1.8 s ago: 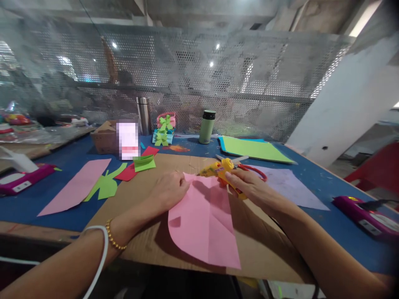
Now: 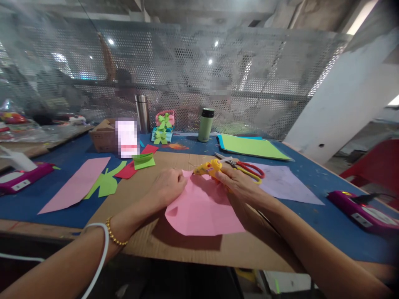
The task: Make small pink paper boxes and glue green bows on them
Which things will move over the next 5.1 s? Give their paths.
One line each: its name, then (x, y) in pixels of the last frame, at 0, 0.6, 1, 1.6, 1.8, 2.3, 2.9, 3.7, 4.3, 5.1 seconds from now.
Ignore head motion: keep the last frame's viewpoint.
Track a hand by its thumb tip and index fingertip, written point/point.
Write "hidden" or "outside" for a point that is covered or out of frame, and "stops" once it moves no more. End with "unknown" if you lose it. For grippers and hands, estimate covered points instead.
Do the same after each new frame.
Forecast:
creased pink paper sheet: (203, 206) (202, 210) (203, 209) (202, 210) (202, 213) (202, 211) (202, 212) stops
yellow hot glue gun: (216, 169) (217, 169) (216, 169) (216, 169) (218, 167) (234, 159) (236, 160) (223, 166) stops
left hand: (181, 177)/(178, 185) (181, 177)/(179, 187) (181, 177)/(178, 187) (181, 176)/(180, 187) (180, 176)/(180, 187) (187, 173)/(187, 183) (188, 179)/(194, 177) (187, 180)/(197, 177) (192, 185)/(194, 178) (192, 185)/(195, 178)
right hand: (215, 171)/(215, 181) (216, 171)/(216, 181) (215, 171)/(216, 182) (215, 171)/(215, 181) (217, 169)/(217, 179) (232, 161)/(231, 176) (232, 162)/(232, 178) (220, 169)/(221, 180) stops

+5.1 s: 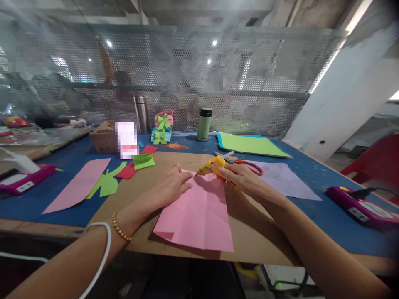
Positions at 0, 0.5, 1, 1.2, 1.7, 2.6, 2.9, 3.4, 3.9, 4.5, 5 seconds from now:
creased pink paper sheet: (198, 211) (198, 211) (198, 211) (198, 211) (198, 211) (196, 211) (188, 211) (180, 209) stops
yellow hot glue gun: (219, 166) (219, 167) (227, 162) (239, 163) (310, 168) (288, 181) stops
left hand: (191, 183)/(194, 176) (191, 183)/(194, 175) (191, 184)/(193, 179) (191, 183)/(192, 181) (190, 182)/(191, 178) (194, 188)/(191, 182) (197, 194)/(192, 181) (190, 182)/(192, 182) (192, 182)/(189, 183) (195, 183)/(195, 186) (194, 188)/(193, 190)
right hand: (217, 168)/(220, 179) (217, 168)/(220, 179) (223, 163)/(225, 178) (239, 163)/(234, 179) (308, 175)/(305, 181) (214, 180)/(212, 171) (201, 166)/(198, 165) (197, 182)/(193, 178) (197, 183)/(195, 185) stops

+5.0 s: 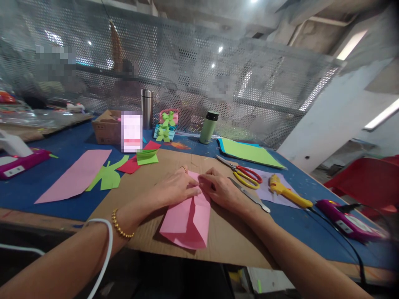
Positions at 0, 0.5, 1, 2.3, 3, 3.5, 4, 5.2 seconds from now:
creased pink paper sheet: (188, 211) (189, 213) (189, 215) (190, 213) (191, 215) (193, 209) (213, 231) (210, 230)
left hand: (201, 190)/(198, 191) (197, 195)/(197, 188) (196, 197)/(199, 189) (199, 195)/(202, 185) (198, 184)/(199, 177) (168, 198)/(184, 189) (187, 194)/(195, 196) (201, 186)/(197, 189)
right hand: (202, 185)/(199, 185) (202, 183)/(200, 187) (204, 184)/(204, 188) (209, 187)/(205, 189) (222, 229)/(204, 210) (226, 225)/(212, 203) (226, 194)/(216, 192) (213, 186)/(207, 189)

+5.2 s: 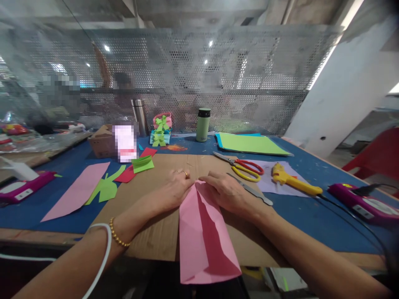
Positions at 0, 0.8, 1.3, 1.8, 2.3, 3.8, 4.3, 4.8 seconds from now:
creased pink paper sheet: (204, 230) (205, 232) (205, 231) (207, 229) (204, 229) (212, 222) (215, 219) (213, 216)
left hand: (194, 186)/(193, 190) (208, 217)/(198, 193) (204, 217)/(204, 193) (217, 250)/(213, 198) (192, 216)/(204, 195) (182, 194)/(187, 197) (184, 196)/(190, 195) (188, 194)/(197, 193)
right hand: (207, 185)/(203, 188) (212, 185)/(204, 186) (213, 185)/(204, 184) (211, 186)/(203, 187) (212, 185)/(203, 187) (198, 191)/(206, 193) (207, 189)/(211, 193) (205, 189)/(205, 191)

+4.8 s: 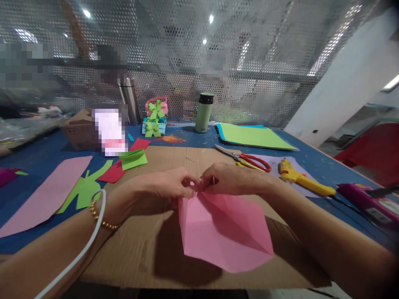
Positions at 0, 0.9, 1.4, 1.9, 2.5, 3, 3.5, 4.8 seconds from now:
creased pink paper sheet: (219, 226) (204, 226) (195, 217) (194, 237) (188, 233) (186, 237) (199, 248) (202, 229)
left hand: (190, 200)/(201, 198) (197, 197)/(204, 203) (200, 196)/(203, 203) (204, 197)/(205, 203) (197, 198)/(201, 204) (199, 197)/(202, 204) (202, 197)/(205, 203) (199, 189)/(201, 188)
right hand: (209, 191)/(208, 193) (205, 196)/(207, 191) (239, 197)/(230, 197) (244, 227)/(234, 234) (247, 222)/(253, 239) unknown

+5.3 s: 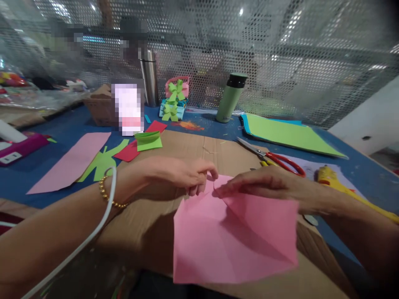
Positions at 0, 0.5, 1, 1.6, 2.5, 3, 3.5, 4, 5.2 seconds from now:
creased pink paper sheet: (226, 230) (224, 250) (224, 246) (225, 244) (228, 244) (227, 240) (227, 240) (231, 240) (250, 237)
left hand: (208, 184)/(218, 183) (203, 187)/(217, 192) (186, 196)/(186, 190) (184, 197)/(192, 196) (187, 187)/(184, 188) (188, 192)/(180, 184) (188, 200)/(182, 191) (183, 203)/(185, 193) (179, 193)/(175, 190)
right hand: (242, 192)/(223, 194) (206, 202)/(193, 212) (211, 205)/(213, 216) (207, 196)/(196, 204) stops

